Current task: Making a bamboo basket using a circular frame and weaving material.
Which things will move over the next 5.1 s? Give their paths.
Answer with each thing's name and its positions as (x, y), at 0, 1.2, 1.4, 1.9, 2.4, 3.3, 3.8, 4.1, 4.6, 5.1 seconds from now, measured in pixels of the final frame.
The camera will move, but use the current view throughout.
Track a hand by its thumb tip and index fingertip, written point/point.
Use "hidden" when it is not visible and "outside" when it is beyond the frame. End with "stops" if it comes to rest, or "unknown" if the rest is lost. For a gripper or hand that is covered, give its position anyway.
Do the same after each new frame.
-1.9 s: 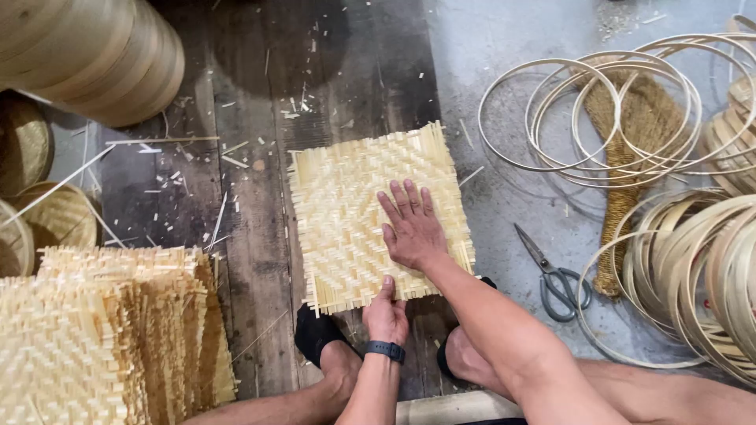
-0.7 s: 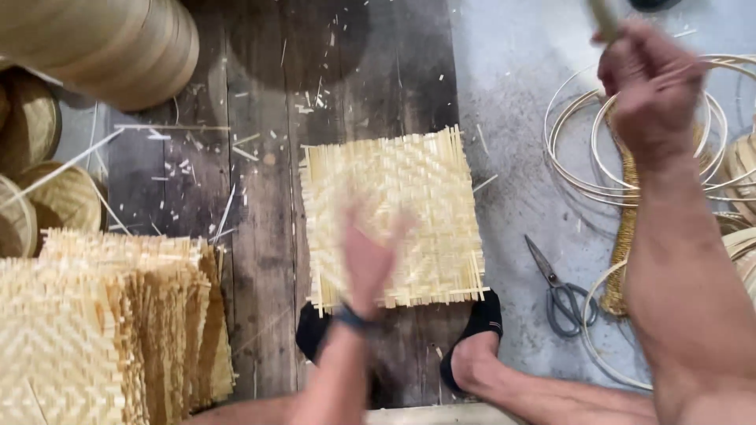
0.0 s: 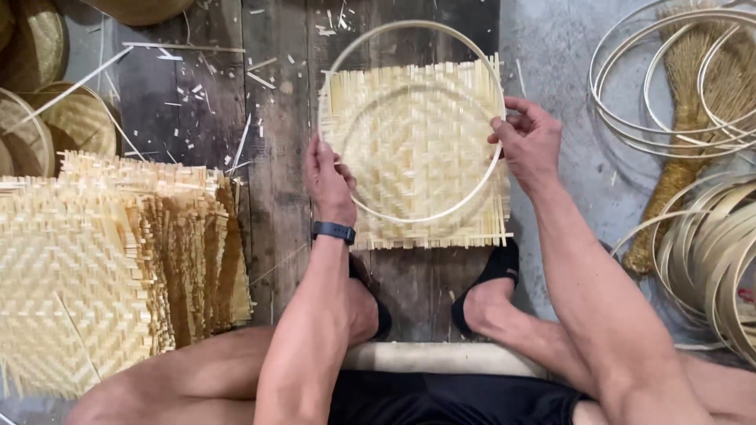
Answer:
woven bamboo mat: (416, 156) (416, 156) (416, 156) (416, 156) (422, 161) (418, 176) (416, 183) (409, 167) (425, 149) (418, 171)
bamboo hoop: (412, 122) (413, 164) (416, 169) (412, 177) (428, 166) (418, 179) (416, 186) (409, 170) (426, 142) (418, 171)
round wooden mold: hidden hidden hidden hidden hidden hidden hidden hidden (427, 117) (418, 170)
left hand: (322, 142)/(318, 131) (339, 177)/(334, 164) (341, 181)/(335, 170) (338, 188)/(334, 180) (420, 95)/(420, 83) (407, 95)/(401, 106) (362, 111)/(362, 130) (322, 130)/(322, 140) (256, 121)/(288, 103) (341, 123)/(309, 101)
right hand: (494, 123)/(499, 103) (487, 161)/(496, 151) (489, 162)/(498, 153) (489, 173)/(489, 166) (382, 250)/(381, 201) (467, 99)/(469, 105) (470, 115)/(466, 139) (508, 116)/(494, 138) (568, 77)/(504, 83) (542, 138)/(548, 135)

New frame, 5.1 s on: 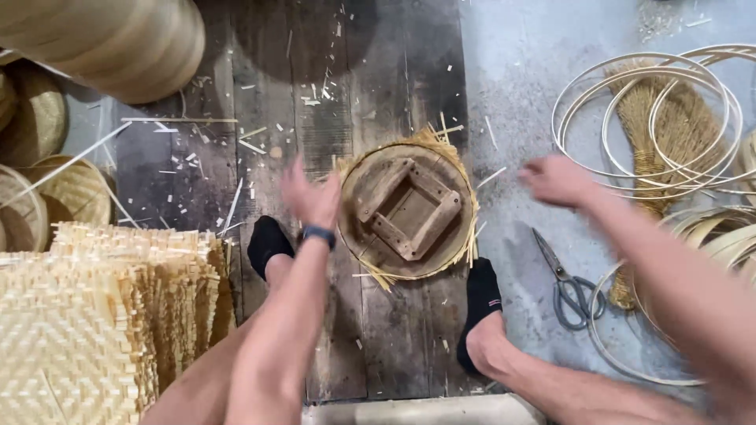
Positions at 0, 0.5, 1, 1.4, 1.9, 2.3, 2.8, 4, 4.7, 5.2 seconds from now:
metal scissors: (563, 277) (575, 285) (565, 285) (523, 251) (494, 207) (498, 194) (486, 181) (488, 185) (498, 196) (491, 191)
left hand: (334, 172)/(303, 154) (410, 166)/(402, 152) (469, 238)/(430, 205) (459, 229)/(418, 193) (461, 207)/(410, 187) (470, 224)/(426, 189) (464, 240)/(430, 195) (468, 211)/(413, 182) (444, 249)/(431, 187) (449, 208)/(393, 193)
right hand: (521, 175)/(526, 170) (568, 313)/(587, 296) (564, 321)/(586, 302) (508, 265)/(529, 260) (498, 224)/(514, 220) (503, 211)/(518, 204) (491, 197)/(510, 186) (486, 202)/(504, 184) (508, 212)/(516, 207) (501, 209)/(515, 201)

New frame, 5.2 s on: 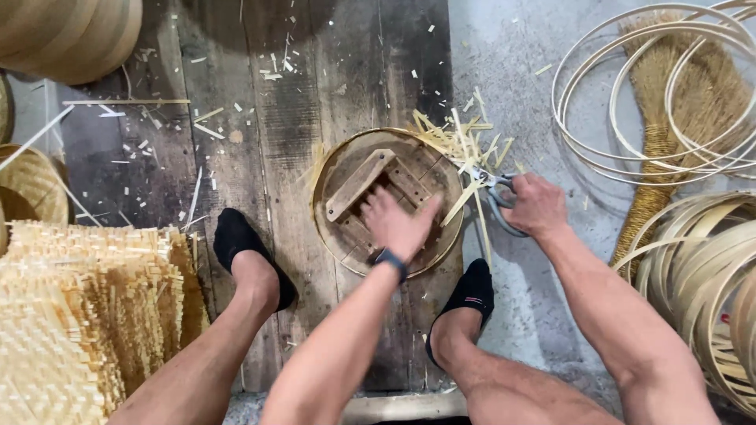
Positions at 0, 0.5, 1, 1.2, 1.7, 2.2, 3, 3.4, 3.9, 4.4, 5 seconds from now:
woven bamboo mat: (387, 202) (388, 203) (391, 209) (390, 211) (385, 207) (388, 205) (388, 215) (389, 215) (408, 219) stops
bamboo hoop: (387, 202) (388, 203) (391, 209) (390, 211) (385, 207) (388, 205) (388, 215) (389, 215) (408, 219) stops
round wooden mold: (386, 203) (387, 205) (389, 210) (388, 211) (384, 208) (386, 206) (388, 216) (390, 216) (405, 220) stops
metal scissors: (488, 179) (487, 178) (473, 169) (475, 174) (478, 171) (483, 174) (465, 176) (526, 181) (525, 185) (511, 187) (530, 176)
left hand: (438, 201)/(378, 181) (444, 218)/(395, 181) (439, 239)/(401, 190) (433, 246)/(401, 193) (411, 263)/(405, 196) (415, 251)/(410, 197) (430, 247)/(406, 183) (372, 208)/(344, 166) (395, 234)/(344, 233) (405, 242)/(358, 244) (376, 148)/(364, 140)
right hand: (500, 197)/(517, 187) (497, 195)/(510, 183) (479, 192)/(499, 175) (493, 190)/(507, 180) (500, 186)/(504, 174) (499, 186)/(506, 181) (484, 195)/(493, 174) (510, 188)/(533, 194) (517, 231)/(547, 214) (508, 210)/(532, 193) (516, 207)/(554, 182)

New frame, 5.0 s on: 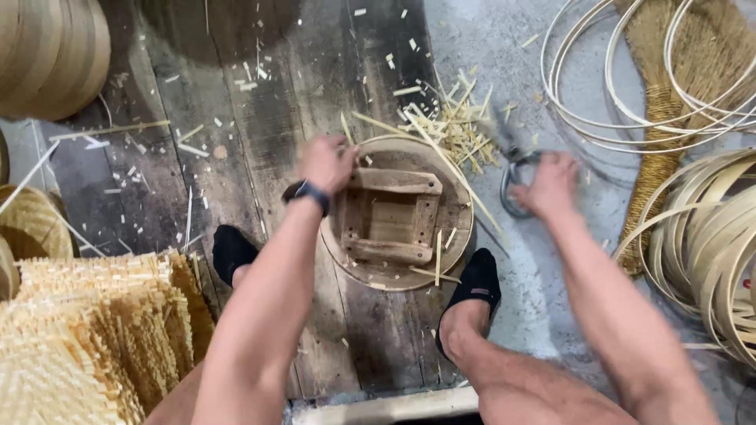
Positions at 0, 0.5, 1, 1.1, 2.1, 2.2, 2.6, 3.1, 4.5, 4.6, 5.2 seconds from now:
woven bamboo mat: (397, 213) (397, 213) (397, 213) (397, 213) (398, 192) (400, 195) (401, 177) (392, 202) (51, 88) stops
bamboo hoop: (397, 213) (397, 213) (397, 213) (397, 213) (399, 191) (400, 194) (402, 175) (395, 198) (150, 102) stops
round wooden mold: (393, 216) (393, 216) (393, 216) (393, 216) (395, 191) (397, 194) (399, 173) (398, 190) (390, 203) (391, 212) (368, 205)
woven bamboo mat: (53, 384) (53, 384) (53, 384) (53, 384) (53, 384) (53, 384) (53, 384) (53, 384) (53, 384) (53, 384) (34, 416)
long bamboo strip: (455, 172) (462, 176) (512, 56) (476, 66) stops
short bamboo strip: (347, 130) (399, 136) (303, 83) (280, 70) (292, 53) stops
left hand: (355, 147)/(343, 140) (396, 143)/(386, 143) (299, 69)/(305, 83) (241, 47)/(265, 53) (348, 245)/(339, 242) (350, 246)/(342, 244) (379, 248)/(368, 248) (346, 242)/(358, 237) (168, 238)/(107, 224) (209, 264)/(196, 244) (227, 293)/(208, 268)
right hand: (509, 188)/(545, 157) (465, 190)/(470, 187) (500, 116)/(503, 113) (474, 168)/(481, 175) (475, 201)/(476, 197) (476, 201)/(480, 197) (478, 207)/(482, 206) (376, 256)/(388, 218) (507, 200)/(467, 179) (488, 197)/(448, 179) (421, 260)/(415, 265)

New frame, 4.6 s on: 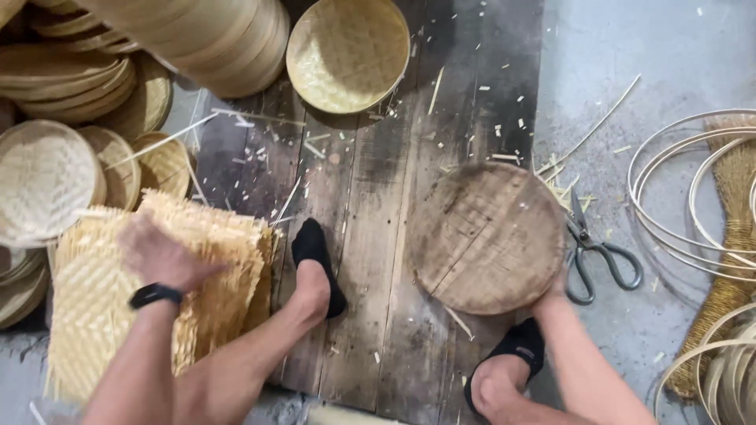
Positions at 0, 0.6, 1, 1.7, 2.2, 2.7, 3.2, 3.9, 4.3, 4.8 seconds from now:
round wooden mold: (487, 238) (456, 234) (456, 234) (456, 234) hidden hidden hidden hidden hidden hidden
woven bamboo mat: (106, 305) (116, 311) (111, 320) (366, 197) (469, 236) (470, 232) (485, 230) (461, 231) (467, 236) (467, 236)
bamboo hoop: hidden hidden hidden hidden hidden hidden hidden outside (654, 158) (508, 187)
left hand: (313, 235)/(306, 217) (329, 259)/(321, 234) (323, 268)/(317, 242) (416, 307)/(421, 283) (400, 240)/(393, 231) (403, 235)/(387, 230) (419, 249)/(417, 250) (399, 232)/(384, 223) (552, 248)/(561, 196) (356, 203)/(378, 187)
right hand: (581, 248)/(543, 228) (489, 297)/(477, 302) (487, 302)/(479, 307) (588, 276)/(547, 263) (550, 267)/(556, 262) (468, 280)/(472, 244) (476, 282)/(483, 252) (705, 249)/(712, 240) (716, 247)/(706, 232) (733, 216)/(654, 193)

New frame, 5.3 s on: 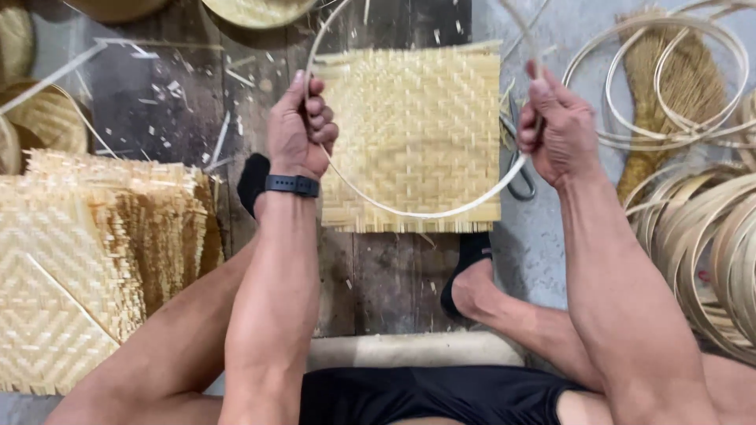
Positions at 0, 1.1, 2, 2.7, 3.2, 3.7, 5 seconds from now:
woven bamboo mat: (409, 139) (409, 139) (416, 133) (420, 126) (422, 148) (411, 159) (418, 134)
bamboo hoop: (423, 89) (410, 141) (416, 138) (420, 132) (422, 151) (411, 161) (417, 137)
left hand: (299, 73)/(318, 88) (333, 147)/(327, 139) (370, 87)/(355, 68) (414, 49)/(414, 53) (406, 62)/(398, 82) (363, 90)/(359, 111) (354, 129)/(350, 122)
right hand: (540, 81)/(527, 67) (487, 139)/(494, 132) (407, 198)/(425, 146) (429, 61)/(427, 56) (471, 82)/(473, 109) (470, 107)/(471, 107) (501, 113)/(489, 114)

